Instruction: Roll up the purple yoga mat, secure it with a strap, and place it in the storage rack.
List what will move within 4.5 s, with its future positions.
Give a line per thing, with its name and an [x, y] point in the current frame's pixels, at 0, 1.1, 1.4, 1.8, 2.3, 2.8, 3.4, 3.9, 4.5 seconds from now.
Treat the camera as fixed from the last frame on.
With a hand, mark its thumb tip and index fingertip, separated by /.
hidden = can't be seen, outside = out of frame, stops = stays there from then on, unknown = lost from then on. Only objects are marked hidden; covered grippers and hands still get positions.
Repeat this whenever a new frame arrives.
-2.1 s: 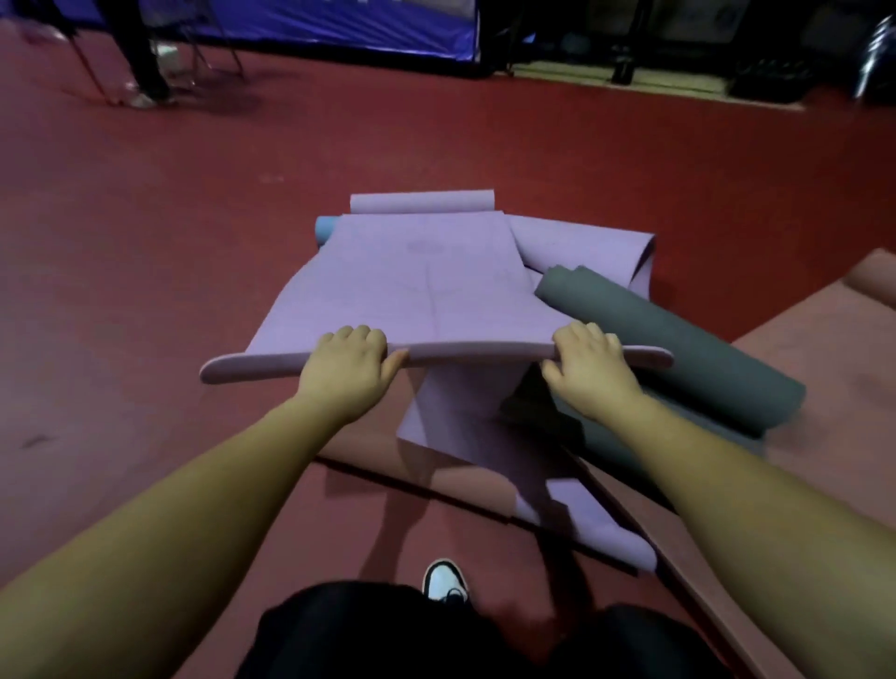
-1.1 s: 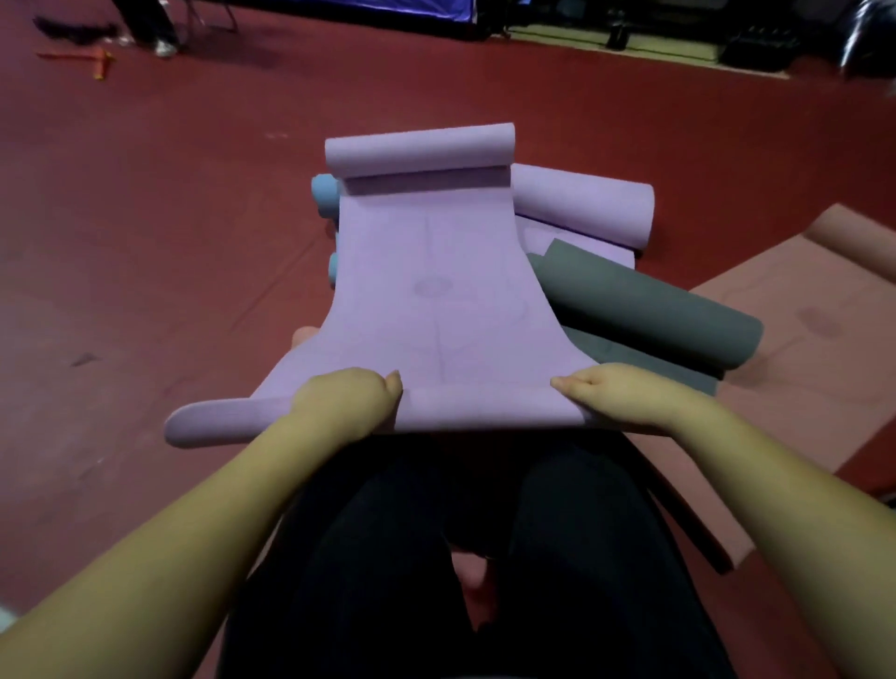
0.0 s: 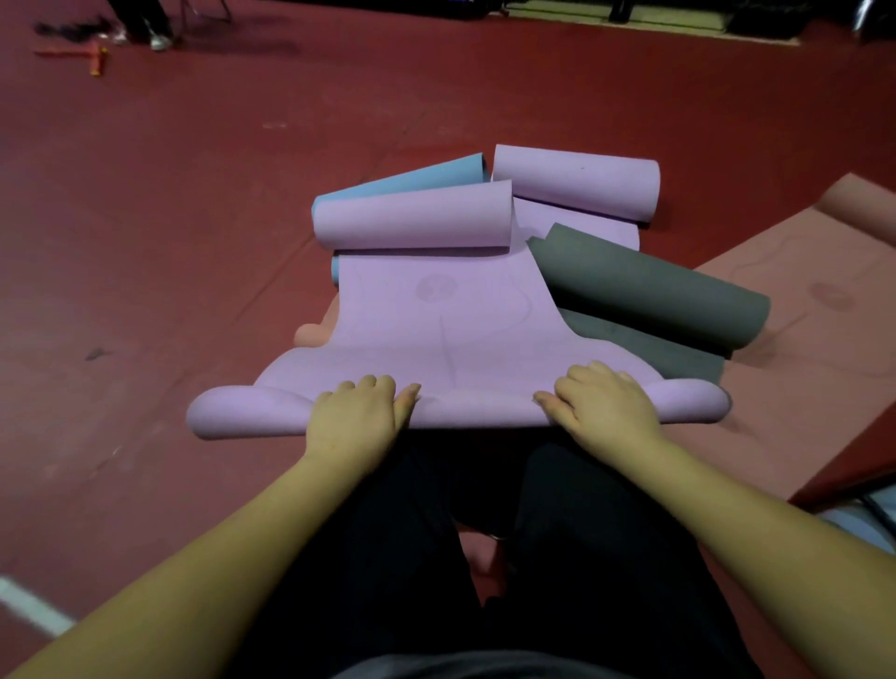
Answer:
left hand: [413, 386]/[388, 411] [388, 382]/[378, 388] [385, 392]/[385, 393] [369, 379]/[354, 401] [339, 382]/[310, 420] [336, 382]/[316, 398] [360, 386]/[330, 415] [342, 338]/[323, 379] [356, 368]/[344, 364]
right hand: [539, 393]/[573, 412] [532, 375]/[574, 389] [559, 400]/[580, 405] [551, 382]/[576, 392] [559, 386]/[587, 391] [556, 369]/[565, 386] [544, 362]/[563, 382] [550, 351]/[585, 367] [537, 343]/[552, 350]

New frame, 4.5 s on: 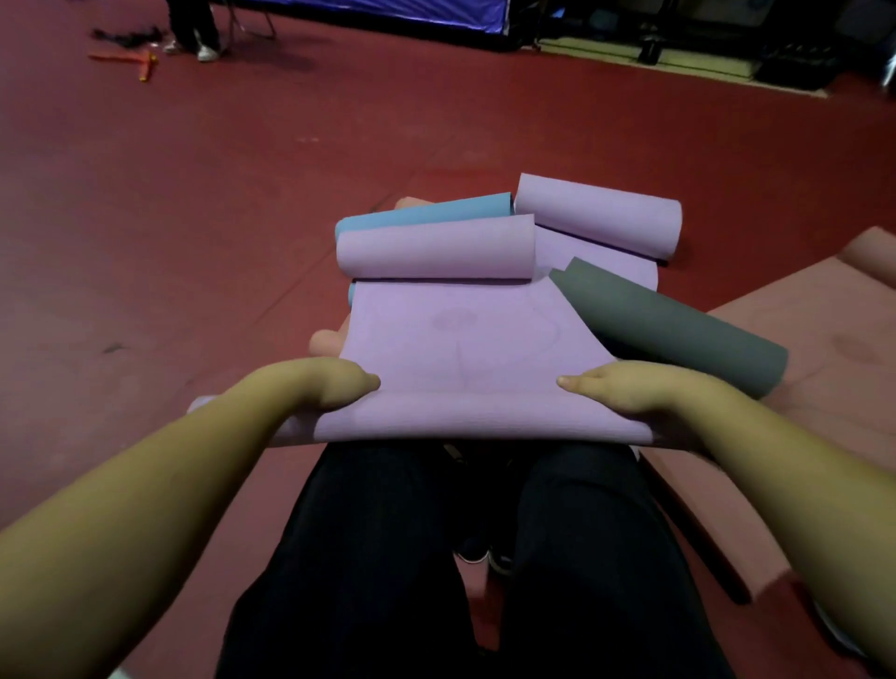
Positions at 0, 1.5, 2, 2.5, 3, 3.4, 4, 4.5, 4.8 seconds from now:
purple yoga mat: [462, 361] [470, 378] [472, 386] [472, 378] [469, 385] [469, 393] [465, 384] [466, 380] [470, 379]
left hand: [375, 391]/[362, 384] [398, 342]/[373, 355] [399, 381]/[375, 405] [413, 356]/[387, 391] [406, 357]/[381, 365] [416, 394]/[382, 423] [416, 352]/[390, 363] [428, 387]/[385, 400] [432, 358]/[390, 389]
right hand: [558, 380]/[571, 387] [555, 372]/[584, 395] [539, 382]/[557, 384] [537, 379]/[568, 387] [540, 367]/[573, 391] [523, 375]/[555, 379] [532, 383]/[564, 382] [524, 363]/[555, 381] [533, 352]/[564, 374]

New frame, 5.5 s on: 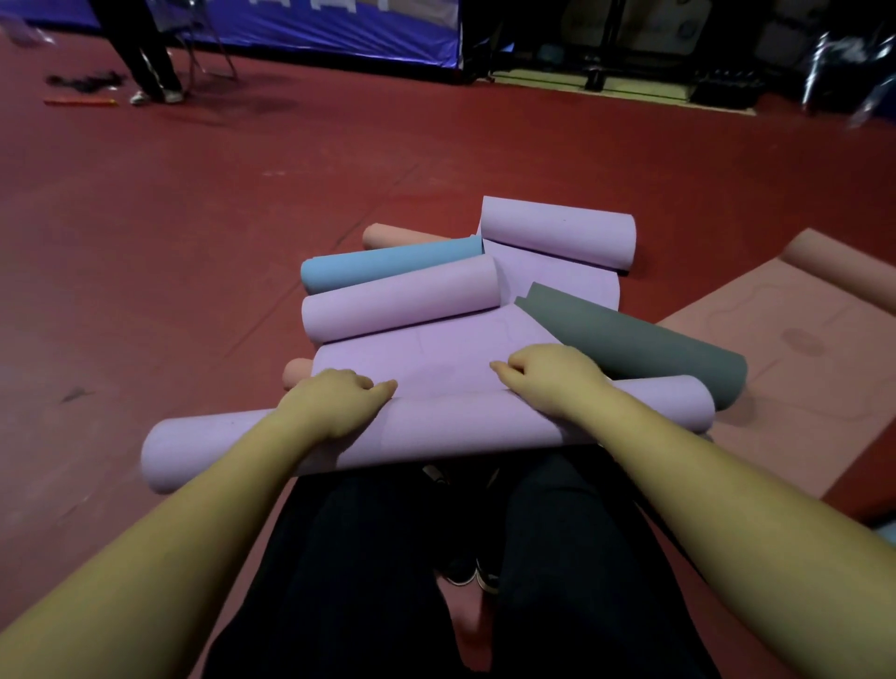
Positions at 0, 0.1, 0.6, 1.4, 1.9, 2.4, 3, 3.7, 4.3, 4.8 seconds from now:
left hand: [389, 378]/[371, 399] [388, 378]/[370, 395] [388, 371]/[366, 387] [384, 372]/[351, 410] [384, 380]/[350, 376] [370, 353]/[353, 383] [392, 363]/[368, 387] [393, 380]/[382, 387] [408, 382]/[372, 405] [398, 368]/[370, 394]
right hand: [493, 362]/[526, 385] [495, 359]/[528, 387] [490, 381]/[522, 392] [493, 365]/[520, 372] [489, 352]/[520, 379] [476, 385]/[514, 388] [480, 357]/[508, 365] [486, 374]/[511, 382] [477, 359]/[507, 376] [476, 367]/[496, 378]

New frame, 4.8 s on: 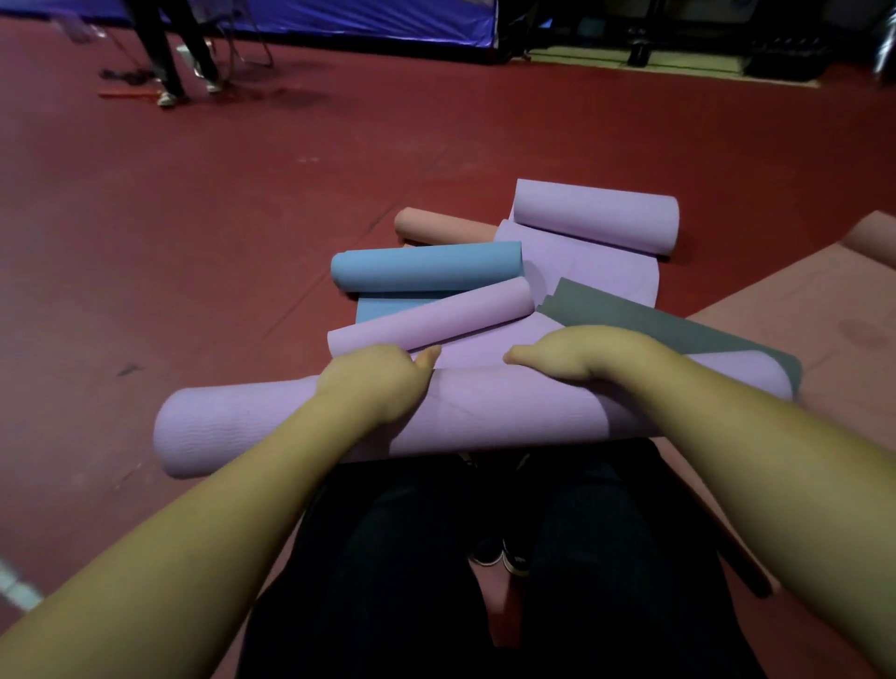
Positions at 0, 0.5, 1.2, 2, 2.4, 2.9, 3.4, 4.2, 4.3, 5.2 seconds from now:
purple yoga mat: [470, 398] [465, 390] [469, 377] [461, 394] [454, 387] [461, 379] [473, 404] [462, 394] [463, 392] [482, 394]
left hand: [431, 346]/[402, 373] [434, 346]/[412, 353] [445, 368]/[407, 383] [432, 337]/[402, 347] [441, 342]/[417, 345] [434, 362]/[399, 380] [444, 340]/[413, 368] [451, 335]/[443, 334] [441, 320]/[427, 336] [444, 443]/[441, 346]
right hand: [510, 348]/[529, 360] [508, 343]/[541, 364] [501, 335]/[531, 353] [499, 327]/[517, 358] [494, 355]/[530, 360] [491, 336]/[522, 353] [496, 349]/[508, 357] [487, 350]/[521, 348] [486, 346]/[522, 351] [499, 340]/[507, 350]

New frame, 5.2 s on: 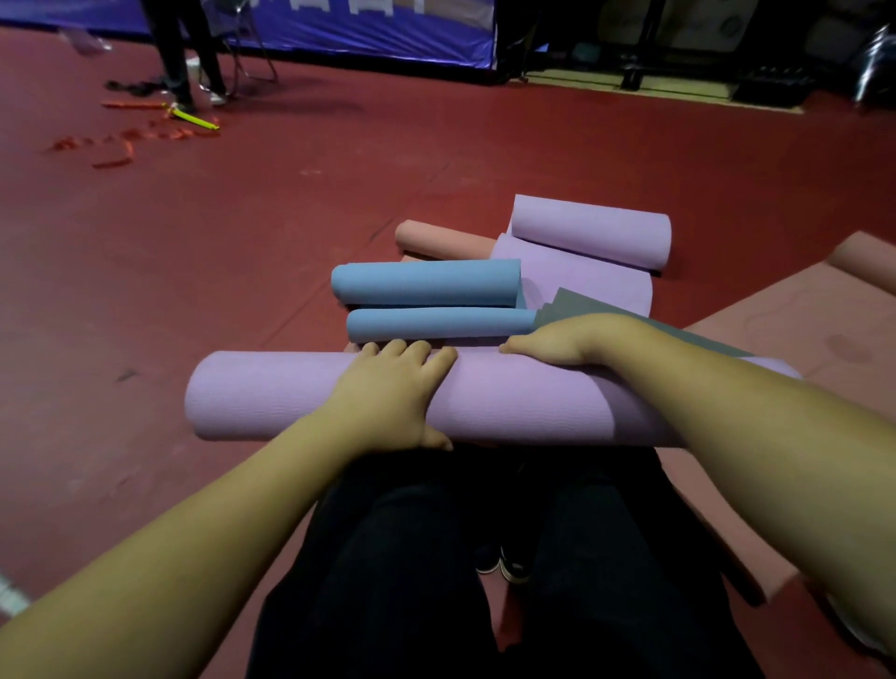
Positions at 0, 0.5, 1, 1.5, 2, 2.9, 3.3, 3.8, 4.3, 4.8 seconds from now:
purple yoga mat: [487, 396] [491, 394] [489, 384] [493, 381] [509, 409] [495, 385] [498, 381] [512, 405] [501, 393] [494, 384]
left hand: [450, 442]/[448, 350] [450, 421]/[457, 358] [463, 382]/[465, 352] [435, 427]/[445, 335] [458, 451]/[467, 363] [467, 378]/[460, 343] [437, 424]/[448, 332] [453, 452]/[468, 349] [444, 414]/[463, 358] [460, 372]/[459, 341]
right hand: [504, 345]/[510, 356] [507, 333]/[526, 347] [502, 339]/[525, 348] [502, 329]/[529, 352] [516, 356]/[528, 371] [511, 336]/[530, 352] [509, 327]/[531, 344] [515, 346]/[529, 357] [511, 331]/[534, 352] [504, 330]/[532, 355]

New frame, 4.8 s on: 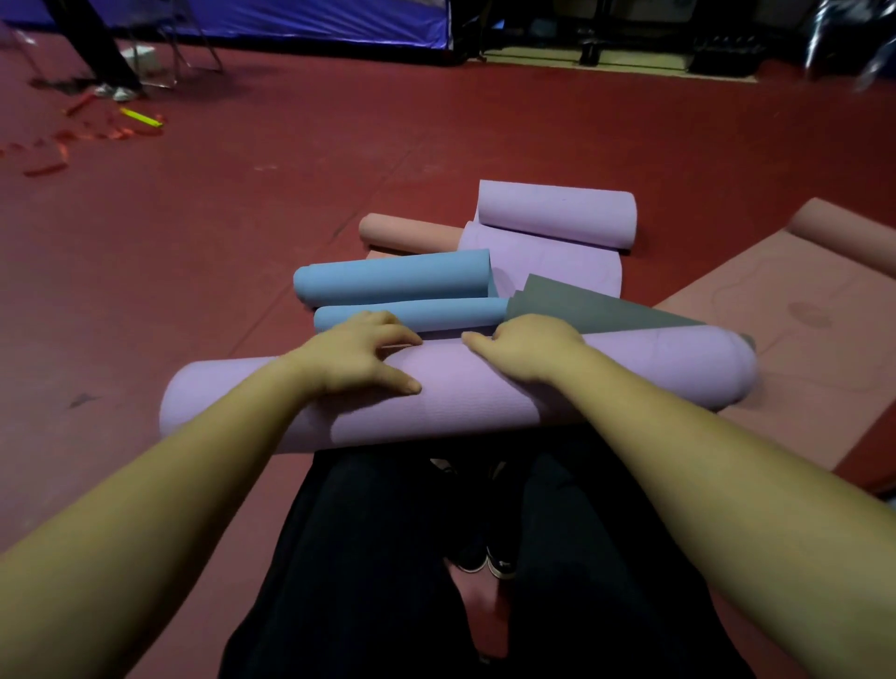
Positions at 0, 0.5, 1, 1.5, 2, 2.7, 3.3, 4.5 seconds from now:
purple yoga mat: [459, 391] [467, 384] [480, 405] [473, 404] [468, 393] [481, 384] [494, 420] [483, 385]
left hand: [420, 384]/[420, 348] [400, 443]/[406, 345] [416, 466]/[422, 348] [411, 458]/[422, 356] [417, 403]/[430, 358] [395, 445]/[397, 352] [421, 496]/[418, 371] [388, 463]/[389, 367]
right hand: [466, 333]/[499, 355] [465, 327]/[488, 332] [477, 349]/[494, 360] [470, 328]/[493, 345] [461, 333]/[492, 353] [458, 329]/[472, 341] [471, 373]/[486, 390] [446, 331]/[460, 344]

